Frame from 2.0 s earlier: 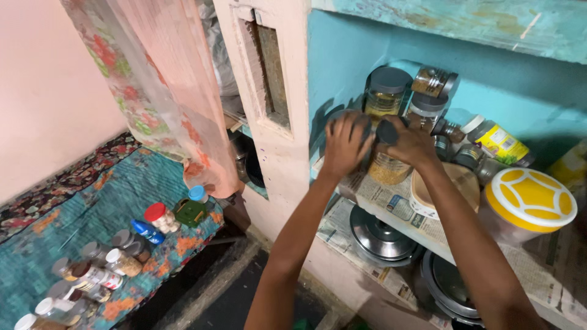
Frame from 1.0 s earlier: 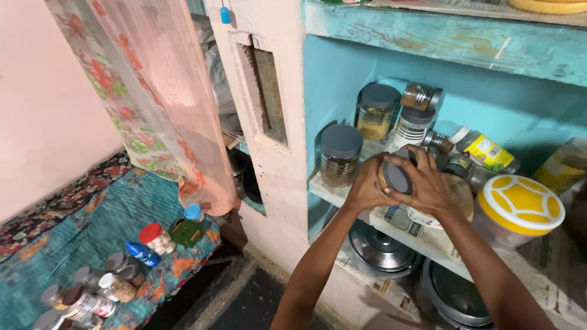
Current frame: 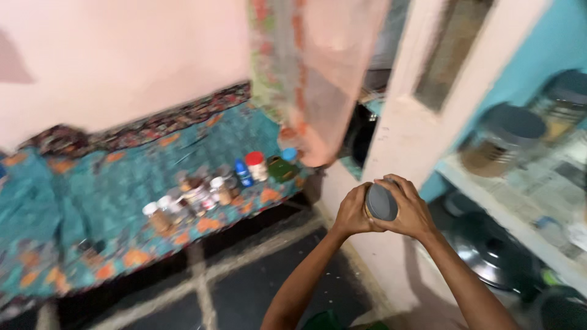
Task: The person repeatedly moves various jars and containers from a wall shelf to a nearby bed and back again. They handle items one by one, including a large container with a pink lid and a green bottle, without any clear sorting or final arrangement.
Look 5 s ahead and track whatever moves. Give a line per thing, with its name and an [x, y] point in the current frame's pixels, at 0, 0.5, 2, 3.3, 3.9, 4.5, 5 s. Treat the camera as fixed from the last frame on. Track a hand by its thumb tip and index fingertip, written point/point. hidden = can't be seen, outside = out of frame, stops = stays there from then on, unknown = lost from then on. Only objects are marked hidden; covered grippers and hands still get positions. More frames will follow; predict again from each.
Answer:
grey-lidded jar of yellow grains: [380, 204] [263, 206] [260, 187] [254, 175] stops
grey-lidded jar of brown spice: [500, 140] [500, 140] [500, 140] [500, 140] [500, 140] [519, 143] [527, 163]
left hand: [386, 224]/[371, 184] [270, 225]/[248, 192] [245, 198]/[242, 186] [279, 153]/[267, 133] [419, 186]/[419, 154] [535, 166]/[534, 139] [538, 186]/[526, 155]
right hand: [375, 220]/[378, 182] [265, 225]/[252, 186] [258, 194]/[262, 177] [284, 159]/[287, 132] [439, 188]/[472, 164] [572, 231]/outside [570, 235]/outside

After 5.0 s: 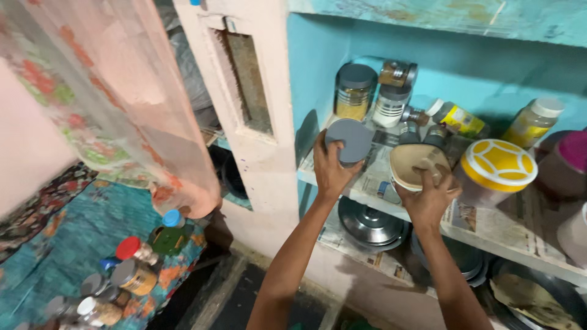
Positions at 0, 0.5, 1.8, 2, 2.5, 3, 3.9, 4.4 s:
grey-lidded jar of brown spice: [349, 145] [276, 176] outside outside outside outside outside outside
square tub with beige lid: [418, 167] [357, 168] [26, 328] outside outside outside outside outside
left hand: [361, 162]/[341, 145] [291, 181]/[258, 168] outside outside outside outside outside outside
right hand: [397, 186]/[418, 170] [338, 189]/[359, 174] outside/[30, 320] outside/[16, 326] outside outside outside outside

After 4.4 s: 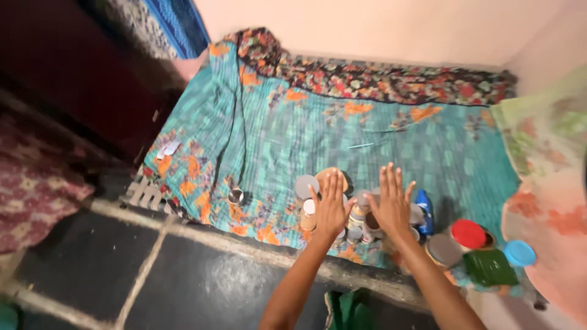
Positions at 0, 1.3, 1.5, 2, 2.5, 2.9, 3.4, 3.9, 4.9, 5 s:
left hand: [355, 199]/[339, 173] outside outside unknown
right hand: [365, 193]/[385, 167] outside unknown

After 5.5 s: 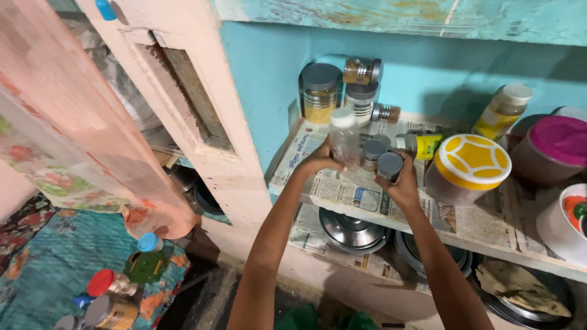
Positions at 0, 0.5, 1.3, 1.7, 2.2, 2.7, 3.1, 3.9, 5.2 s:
small grey-lidded spice jar: [389, 166] [376, 171] [167, 250] outside outside outside [68, 312] [83, 314] [86, 311]
small grey-lidded spice jar: [372, 153] [369, 154] [149, 235] outside outside outside [55, 315] [66, 313] [52, 308]
clear bottle with white cap: [344, 139] [349, 160] [126, 269] outside outside outside outside outside outside
left hand: [347, 168]/[336, 131] [352, 189]/[348, 147] [154, 286]/[123, 245] outside outside outside outside outside outside
right hand: [373, 177]/[398, 151] [368, 188]/[379, 153] [166, 272]/[159, 229] outside outside outside [75, 322]/[54, 307] [90, 322]/[60, 319] [88, 315]/[56, 307]

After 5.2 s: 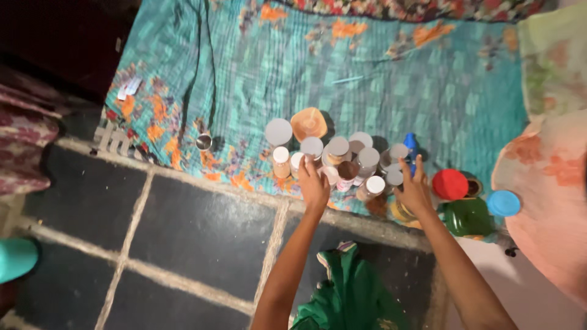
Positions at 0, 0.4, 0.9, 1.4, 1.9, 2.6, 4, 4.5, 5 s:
left hand: [322, 174]/[309, 156] [397, 197]/[399, 165] [507, 306]/[532, 272] outside outside outside unknown
right hand: [394, 190]/[401, 157] [422, 202]/[448, 169] [512, 306]/outside outside outside unknown

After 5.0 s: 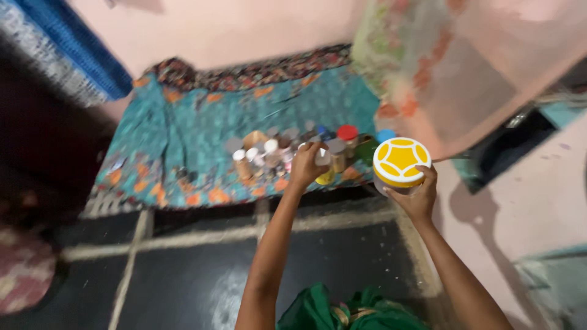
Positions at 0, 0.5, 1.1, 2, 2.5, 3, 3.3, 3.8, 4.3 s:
yellow-labelled jar with white cap: [324, 167] [280, 166] [309, 140] [282, 150] [246, 159] [253, 163] [253, 162] [244, 148] [244, 148]
container with yellow and white lid: [401, 165] [359, 139] [353, 134] [348, 124] stops
left hand: [327, 168]/[325, 148] [283, 171]/[276, 156] [314, 151]/[311, 139] [286, 159]/[280, 149] [251, 168]/[244, 158] [259, 170]/[255, 162] [262, 169]/[257, 160] [302, 130]/[297, 116] [430, 153]/[437, 135]
right hand: [387, 189]/[421, 168] [353, 161]/[374, 140] [350, 154]/[366, 139] [316, 147]/[317, 136] [278, 155]/[272, 145] [275, 152]/[269, 144] [279, 152]/[274, 143] [316, 132]/[315, 115] [443, 159]/[456, 141]

